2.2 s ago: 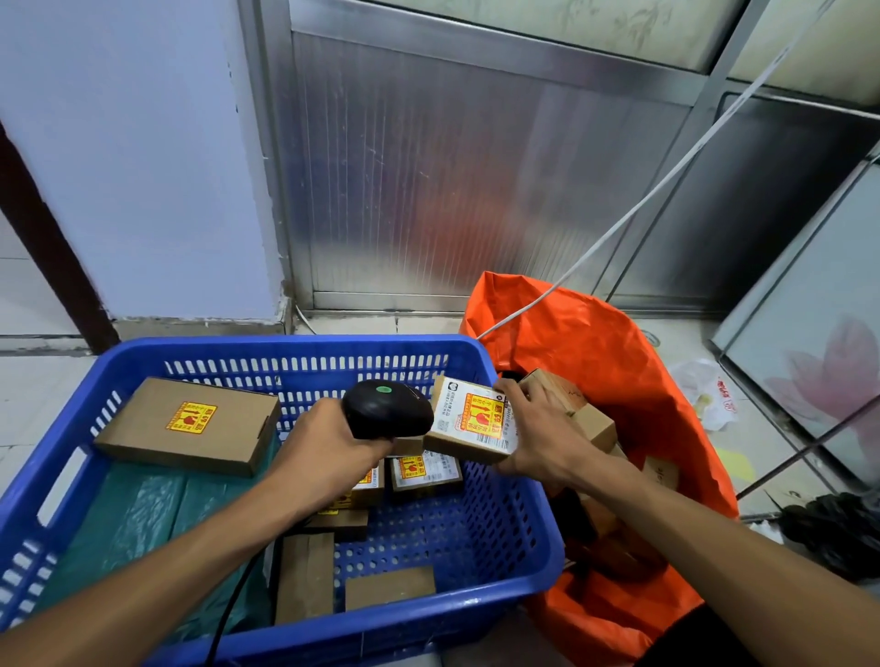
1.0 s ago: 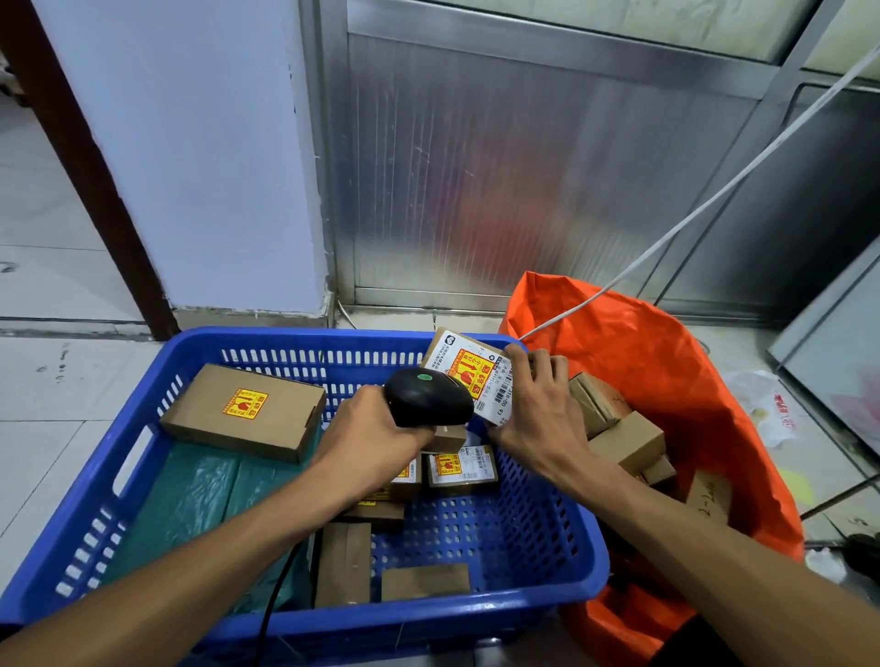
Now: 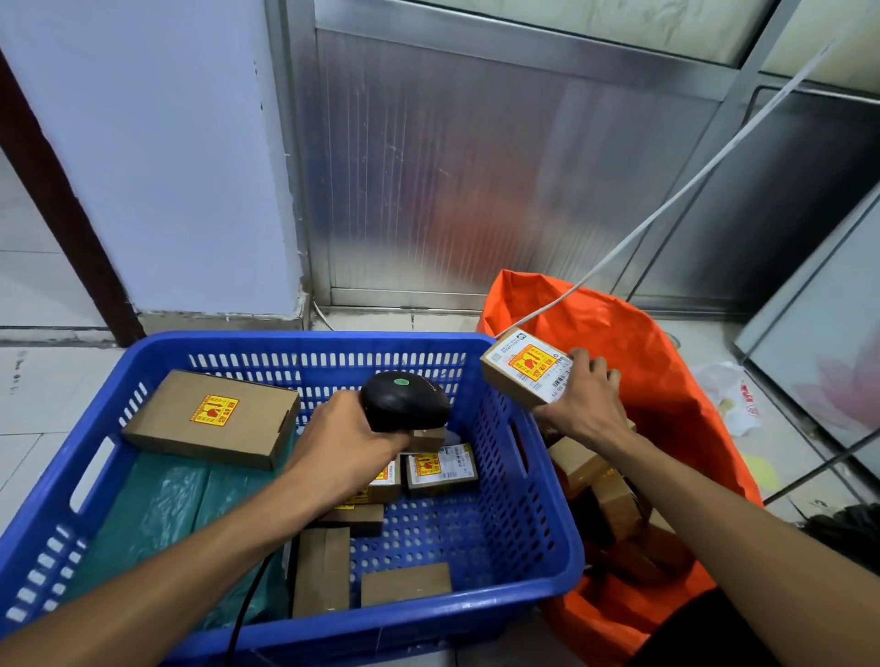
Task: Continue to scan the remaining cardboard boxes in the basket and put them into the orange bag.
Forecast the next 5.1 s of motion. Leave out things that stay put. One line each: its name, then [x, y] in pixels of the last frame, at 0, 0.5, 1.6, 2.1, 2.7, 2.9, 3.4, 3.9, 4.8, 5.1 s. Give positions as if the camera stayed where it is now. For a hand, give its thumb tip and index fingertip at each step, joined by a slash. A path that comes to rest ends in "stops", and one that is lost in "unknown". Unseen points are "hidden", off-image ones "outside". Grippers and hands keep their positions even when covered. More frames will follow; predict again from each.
black handheld barcode scanner: [404, 403] [407, 408] [404, 410] [398, 405] [371, 395] [360, 391] [200, 409] [53, 423] [129, 439] [193, 440]
small white-labelled cardboard box: [527, 367] [627, 381] [646, 462] [659, 451] stops
large flat cardboard box with yellow sticker: [213, 418] [213, 418] [213, 418] [213, 418] [213, 418] [213, 418] [213, 418] [245, 430] [308, 425] [343, 406]
left hand: [408, 433]/[402, 417] [413, 437]/[406, 420] [407, 441]/[400, 418] [401, 437]/[393, 419] [370, 428]/[361, 417] [356, 426]/[344, 415] [224, 443]/[203, 431] [81, 451]/[68, 467] [145, 478]/[124, 495] [221, 476]/[197, 482]
right hand: [528, 416]/[571, 356] [610, 409]/[652, 415] [629, 418]/[647, 429] [573, 409]/[595, 393] [474, 413]/[474, 389] [436, 428]/[430, 405] [339, 504]/[348, 447] [248, 475]/[271, 386] [315, 484]/[341, 407] [361, 441]/[378, 430]

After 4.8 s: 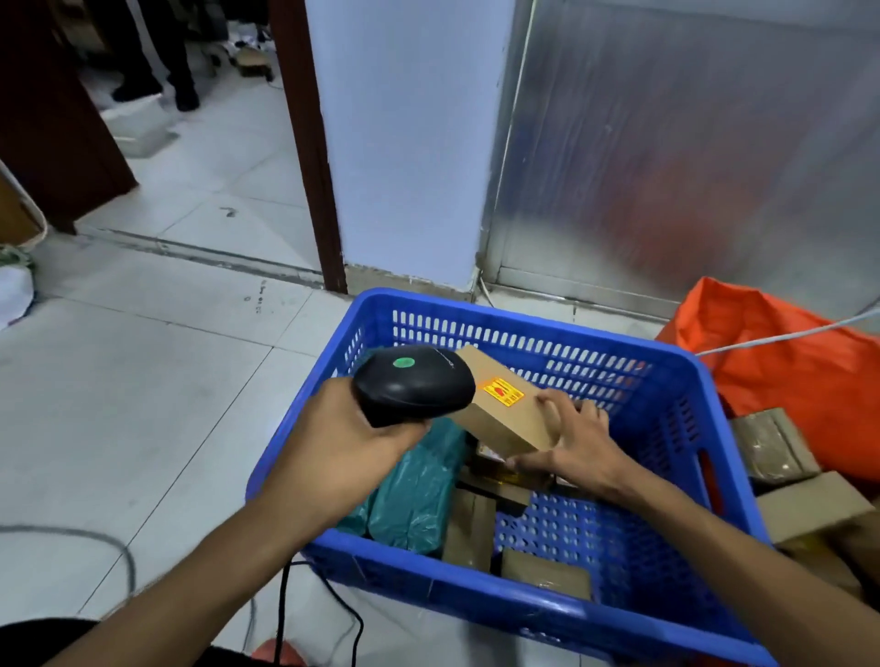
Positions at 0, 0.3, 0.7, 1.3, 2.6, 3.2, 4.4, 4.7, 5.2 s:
black handheld barcode scanner: [413, 385] [475, 403] [498, 450] [500, 513] [491, 505] [470, 481] [514, 508] [515, 513] [511, 494]
large flat cardboard box with yellow sticker: [503, 402] [567, 398] [659, 439] [607, 506] [601, 466] [845, 435] [867, 485] [856, 472] [868, 484]
left hand: [420, 421]/[405, 430] [495, 441]/[472, 440] [511, 502]/[512, 467] [511, 569]/[524, 561] [505, 559]/[504, 546] [503, 538]/[487, 528] [528, 570]/[520, 563] [529, 576]/[520, 579] [518, 544]/[512, 543]
right hand: [510, 459]/[536, 393] [599, 441]/[593, 429] [756, 447]/[680, 478] [725, 522]/[639, 551] [720, 495]/[643, 511] outside [879, 522]/outside [855, 494]/outside [640, 494]/[642, 505]

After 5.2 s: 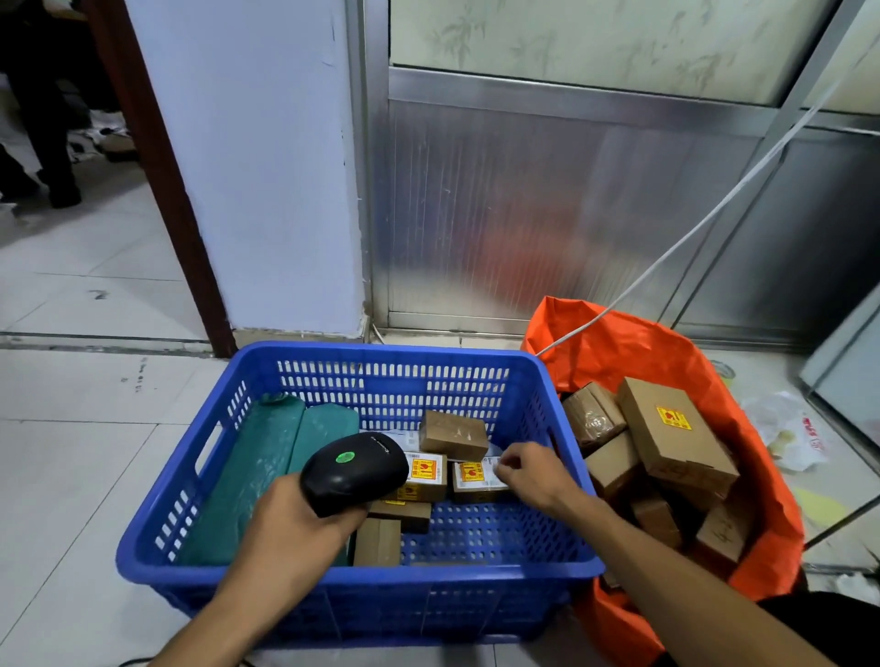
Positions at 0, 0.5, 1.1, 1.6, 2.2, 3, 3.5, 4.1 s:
black handheld barcode scanner: [353, 472] [350, 461] [354, 455] [379, 454] [383, 455] [415, 453] [423, 458] [403, 455]
cardboard box with white label and two yellow stickers: [422, 476] [422, 476] [424, 459] [380, 454] [431, 434] [464, 418] [493, 439] [473, 438]
left hand: [364, 511]/[356, 510] [355, 492]/[347, 496] [358, 475]/[346, 486] [382, 477]/[369, 485] [387, 481]/[377, 483] [420, 485]/[419, 471] [445, 493]/[437, 492] [420, 486]/[418, 483]
right hand: [493, 467]/[498, 477] [457, 494]/[461, 505] [434, 475]/[440, 480] [421, 473]/[428, 488] [454, 453]/[460, 459] [515, 445]/[517, 449] [521, 499]/[547, 477] [497, 498]/[519, 469]

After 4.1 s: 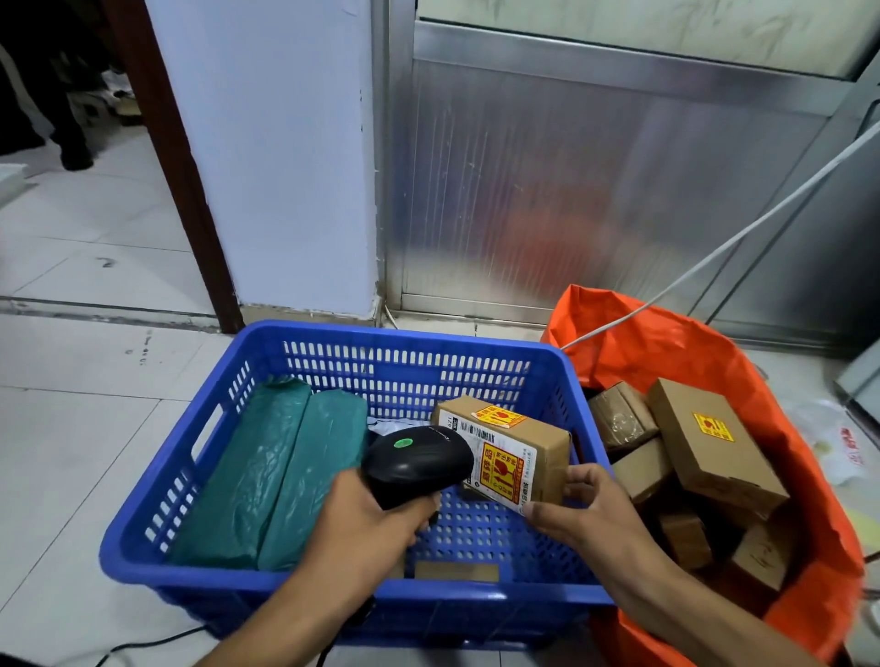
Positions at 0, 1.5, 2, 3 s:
cardboard box with white label and two yellow stickers: [503, 454] [606, 404] [690, 383] [767, 420]
left hand: [435, 500]/[433, 497] [433, 514]/[429, 510] [426, 523]/[424, 521] [433, 517]/[429, 517]
right hand: [521, 515]/[546, 481] [579, 450]/[579, 443] [662, 411]/[668, 404] [736, 415]/[732, 433]

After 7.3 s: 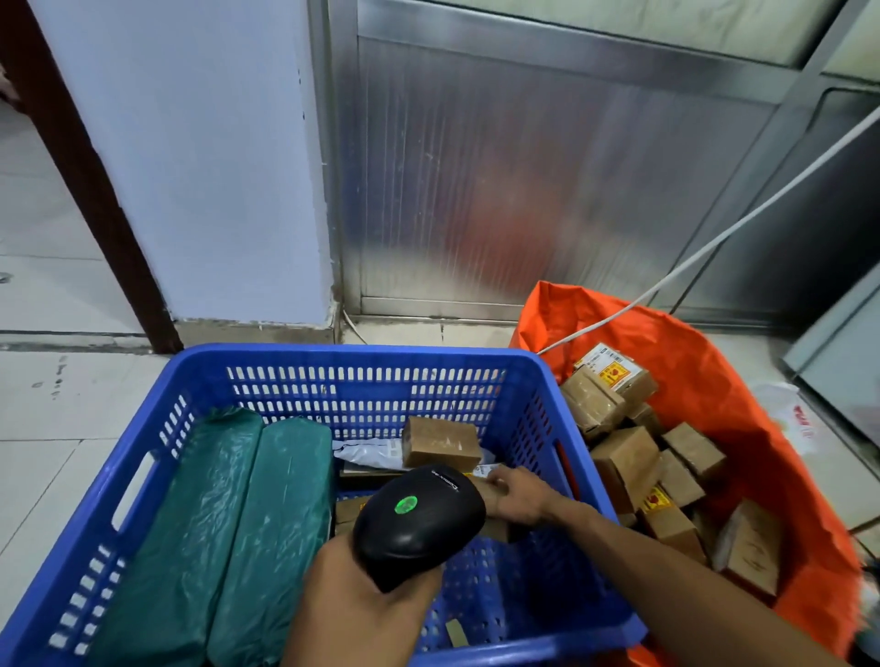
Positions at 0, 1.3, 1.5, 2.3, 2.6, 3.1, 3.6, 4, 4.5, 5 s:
black handheld barcode scanner: [418, 524] [409, 521] [407, 527] [406, 529] [411, 536] [410, 538] [410, 538] [403, 535] [402, 542] [394, 537]
taped cardboard box with shipping label: [490, 509] [507, 448] [511, 437] [500, 450] [499, 453] [498, 453] [501, 465] [570, 425] [694, 399] [704, 456]
left hand: [439, 568]/[435, 540] [431, 569]/[427, 553] [430, 572]/[420, 564] [412, 574]/[396, 585] [421, 584]/[398, 585] [416, 587]/[394, 585] [424, 593]/[404, 584] [419, 577]/[396, 591] [421, 585]/[413, 592] [413, 581]/[399, 597]
right hand: [473, 512]/[486, 483] [540, 421]/[513, 436] [540, 410]/[513, 428] [534, 421]/[505, 429] [532, 425]/[503, 436] [530, 426]/[500, 437] [526, 435]/[507, 446] [583, 413]/[574, 421] [697, 381]/[688, 397] [690, 445]/[775, 460]

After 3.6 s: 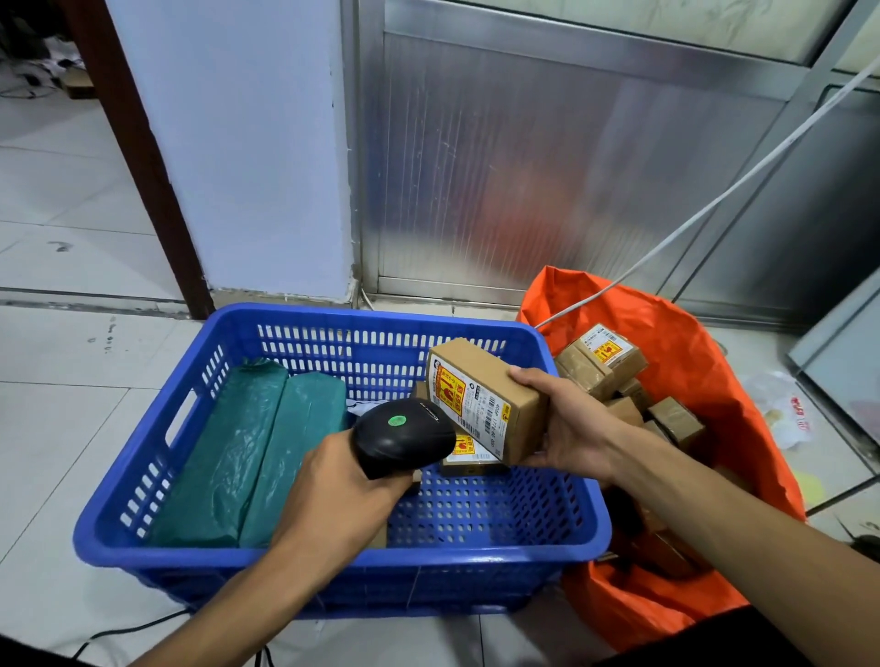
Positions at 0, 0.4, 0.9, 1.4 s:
taped cardboard box with shipping label: [485, 400] [547, 372] [665, 362] [678, 419]
right hand: [505, 373]/[493, 388] [557, 360]/[552, 370] [667, 345]/[661, 361] [664, 407]/[742, 425]

